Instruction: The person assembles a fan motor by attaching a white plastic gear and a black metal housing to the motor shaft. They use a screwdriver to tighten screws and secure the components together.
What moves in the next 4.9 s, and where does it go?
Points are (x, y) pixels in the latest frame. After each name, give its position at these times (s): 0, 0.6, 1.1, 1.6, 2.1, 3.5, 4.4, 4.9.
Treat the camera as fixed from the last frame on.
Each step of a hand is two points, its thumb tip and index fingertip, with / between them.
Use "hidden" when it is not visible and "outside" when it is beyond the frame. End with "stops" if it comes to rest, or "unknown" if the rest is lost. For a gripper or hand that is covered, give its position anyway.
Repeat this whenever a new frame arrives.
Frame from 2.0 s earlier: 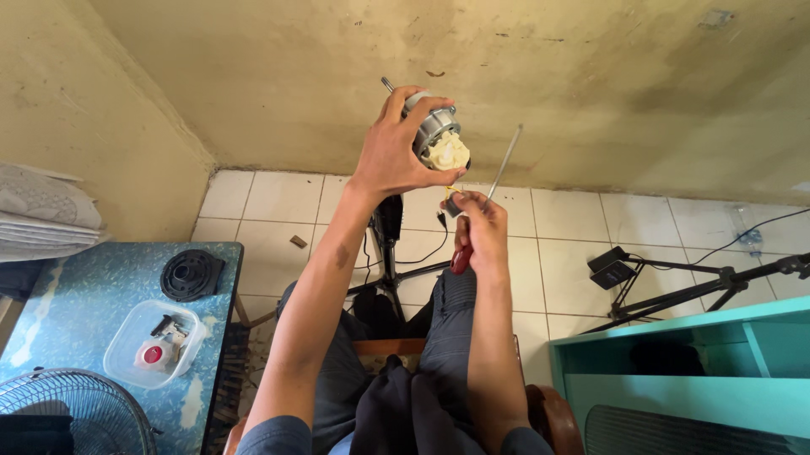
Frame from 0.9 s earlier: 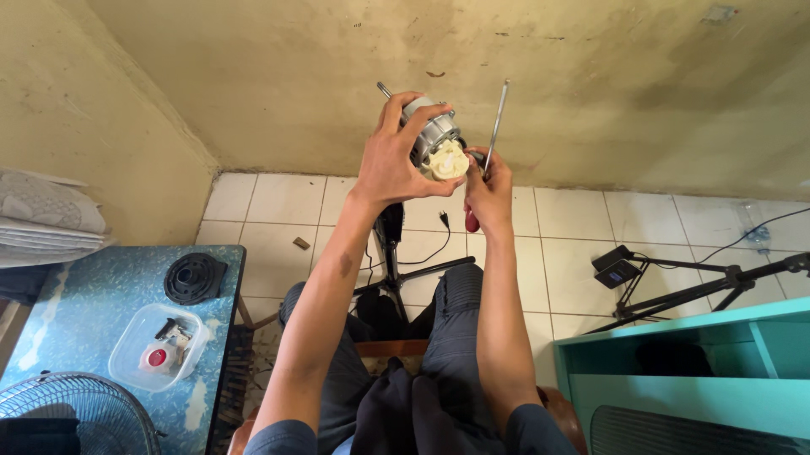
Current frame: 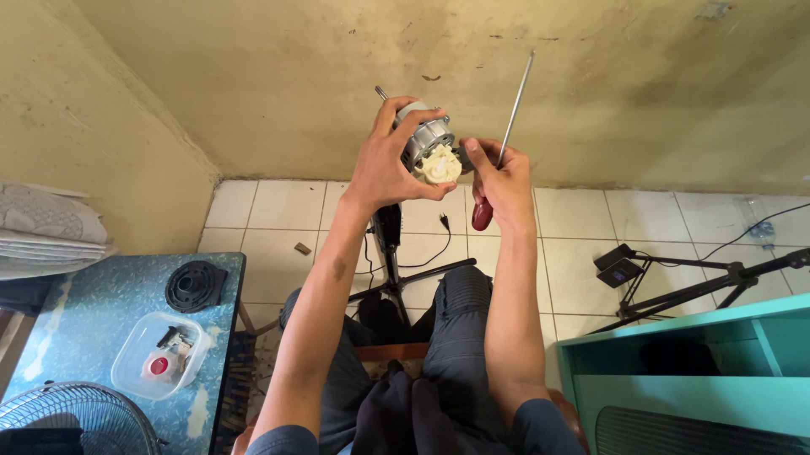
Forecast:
red-handled screwdriver: (504, 147) (508, 151) (512, 151) (508, 152) (499, 159) (468, 175) (508, 156) (520, 160)
small dark gray capacitor: (466, 154) (465, 146) (465, 145) (466, 149) (466, 160) (454, 204) (461, 159) (465, 147)
right hand: (471, 142)/(462, 148) (474, 151)/(466, 139) (478, 152)/(471, 142) (477, 159)/(480, 128) (465, 172)/(467, 146) (440, 214)/(448, 189) (471, 157)/(465, 152) (474, 157)/(479, 144)

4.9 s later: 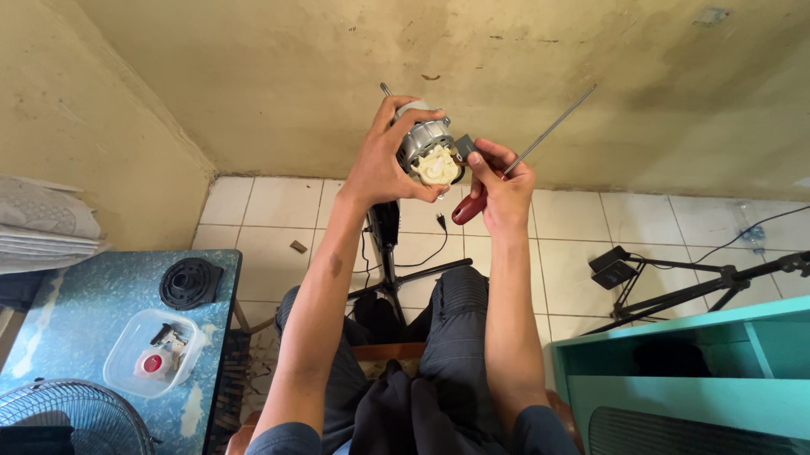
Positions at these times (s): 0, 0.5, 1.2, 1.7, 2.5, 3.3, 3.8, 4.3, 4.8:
red-handled screwdriver: (519, 159) (527, 150) (519, 126) (521, 118) (515, 121) (520, 124) (517, 124) (511, 135) (513, 159)
left hand: (439, 190)/(439, 117) (443, 185)/(436, 114) (448, 184)/(440, 111) (452, 184)/(442, 112) (454, 182)/(441, 111) (453, 181)/(442, 109) (454, 182)/(441, 110) (452, 185)/(439, 111) (451, 195)/(437, 112)
right hand: (473, 156)/(478, 143) (470, 156)/(476, 145) (473, 149)/(475, 143) (481, 149)/(482, 141) (475, 143)/(472, 133) (472, 145)/(473, 132) (471, 140)/(475, 134) (475, 157)/(473, 133) (466, 173)/(483, 149)

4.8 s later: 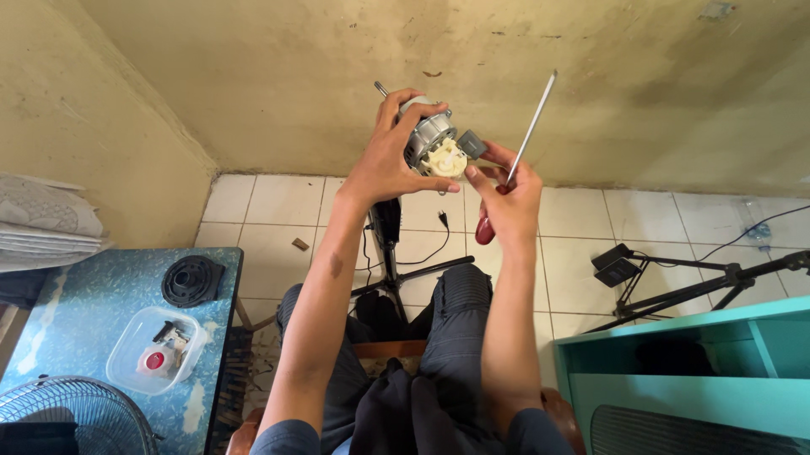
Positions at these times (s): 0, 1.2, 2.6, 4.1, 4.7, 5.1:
red-handled screwdriver: (518, 159) (499, 167) (492, 161) (494, 174) (493, 157) (497, 168)
left hand: (455, 194)/(443, 111) (442, 131)/(447, 113) (433, 141)/(430, 105) (433, 137)/(430, 106) (435, 142)/(434, 109) (429, 149)/(415, 112)
right hand: (471, 173)/(487, 149) (452, 179)/(472, 144) (446, 176)/(470, 147) (445, 172)/(471, 151) (443, 168)/(470, 146) (449, 188)/(491, 150)

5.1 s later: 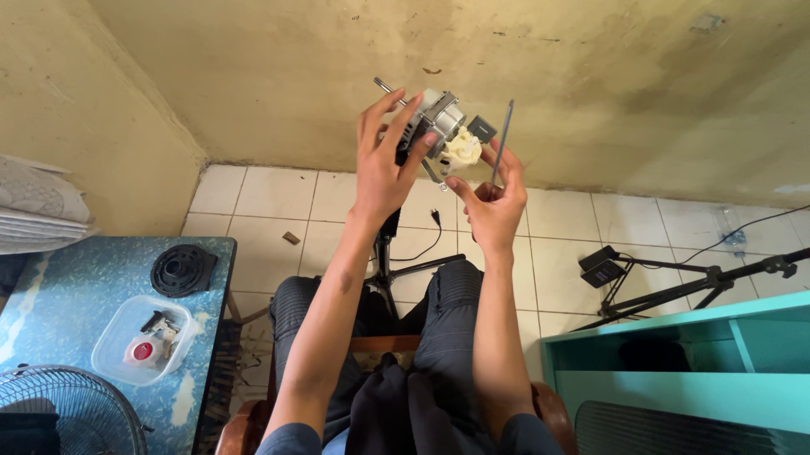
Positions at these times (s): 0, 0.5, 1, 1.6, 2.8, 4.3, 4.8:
silver fan motor with white gearbox: (439, 120) (449, 135) (449, 135) (449, 135) (449, 135) (422, 131) (424, 125)
red-handled screwdriver: (497, 161) (449, 198) (366, 206) (266, 247) (219, 224) (471, 165) (459, 163)
round black motor housing plate: (182, 270) (182, 270) (182, 270) (182, 270) (187, 244) (341, 152) (353, 144)
left hand: (431, 139)/(418, 101) (436, 210)/(429, 182) (364, 205)/(367, 210) (213, 263)/(235, 276) (199, 249)/(157, 219) (318, 125)/(339, 100) (337, 116)/(362, 88)
right hand: (449, 179)/(492, 143) (434, 200)/(425, 201) (378, 232)/(372, 227) (260, 275)/(266, 269) (210, 245)/(224, 234) (426, 183)/(433, 164) (425, 178)/(447, 150)

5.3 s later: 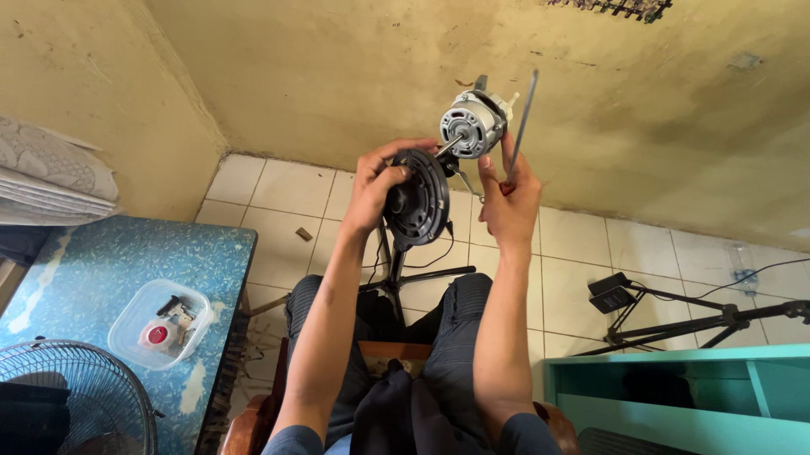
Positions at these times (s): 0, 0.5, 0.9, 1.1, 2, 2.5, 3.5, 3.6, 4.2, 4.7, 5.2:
silver fan motor with white gearbox: (475, 124) (465, 119) (488, 121) (488, 121) (488, 121) (488, 121) (498, 125) (498, 122) (499, 122) (493, 128) (490, 127)
red-handled screwdriver: (518, 142) (508, 114) (541, 152) (502, 162) (524, 150) (523, 134) (506, 141) (500, 140) (505, 160) (502, 156) (502, 144)
round black motor housing plate: (414, 197) (450, 214) (430, 175) (429, 172) (447, 161) (458, 139) (461, 130) (459, 130) (457, 122) stops
left hand: (402, 175)/(428, 146) (441, 193)/(460, 164) (418, 154)/(418, 133) (415, 151)/(416, 134) (438, 140)/(438, 122) (450, 123)/(452, 100) (455, 99)/(469, 97) (453, 99)/(467, 95) (441, 90)/(454, 82) (449, 88)/(463, 91) (448, 82)/(462, 82)
right hand: (481, 156)/(501, 130) (484, 139)/(493, 113) (498, 174)/(498, 165) (468, 189)/(476, 170) (477, 172)/(484, 167) (484, 158)/(498, 154) (472, 159)/(497, 148) (463, 163)/(494, 146) (475, 191)/(488, 184) (480, 178)/(489, 178) (473, 161)/(490, 152)

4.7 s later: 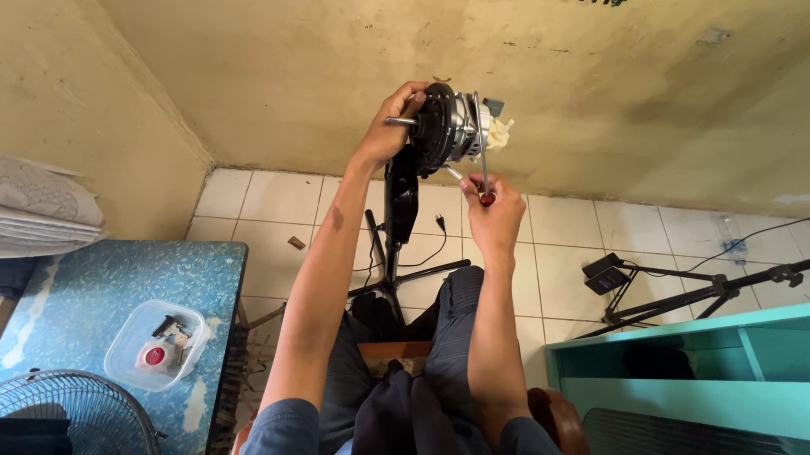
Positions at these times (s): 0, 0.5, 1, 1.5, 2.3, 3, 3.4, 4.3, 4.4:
silver fan motor with white gearbox: (468, 128) (463, 127) (466, 131) (463, 129) (471, 133) (468, 135) (460, 139) (437, 137) (435, 138)
red-handled screwdriver: (482, 154) (480, 143) (504, 148) (500, 145) (513, 138) (592, 112) (551, 118) (507, 123) (508, 127)
round black motor housing plate: (432, 128) (429, 123) (432, 126) (371, 116) (439, 208) (428, 231) (415, 231) (388, 261) (386, 259)
small dark gray capacitor: (494, 107) (494, 107) (494, 107) (494, 107) (494, 107) (494, 107) (510, 149) hidden hidden
left hand: (425, 90)/(439, 92) (423, 84)/(437, 83) (425, 93)/(440, 86) (362, 86)/(380, 68) (477, 211)/(448, 141) (461, 227)/(454, 153) (451, 224)/(443, 155) (427, 253)/(398, 183) (425, 250)/(395, 183)
right hand: (462, 178)/(471, 177) (453, 162)/(469, 152) (470, 168)/(469, 162) (470, 167)/(476, 158) (490, 156)/(486, 145) (548, 117)/(540, 112) (514, 130)/(496, 133) (466, 147)/(474, 148) (464, 149)/(473, 150)

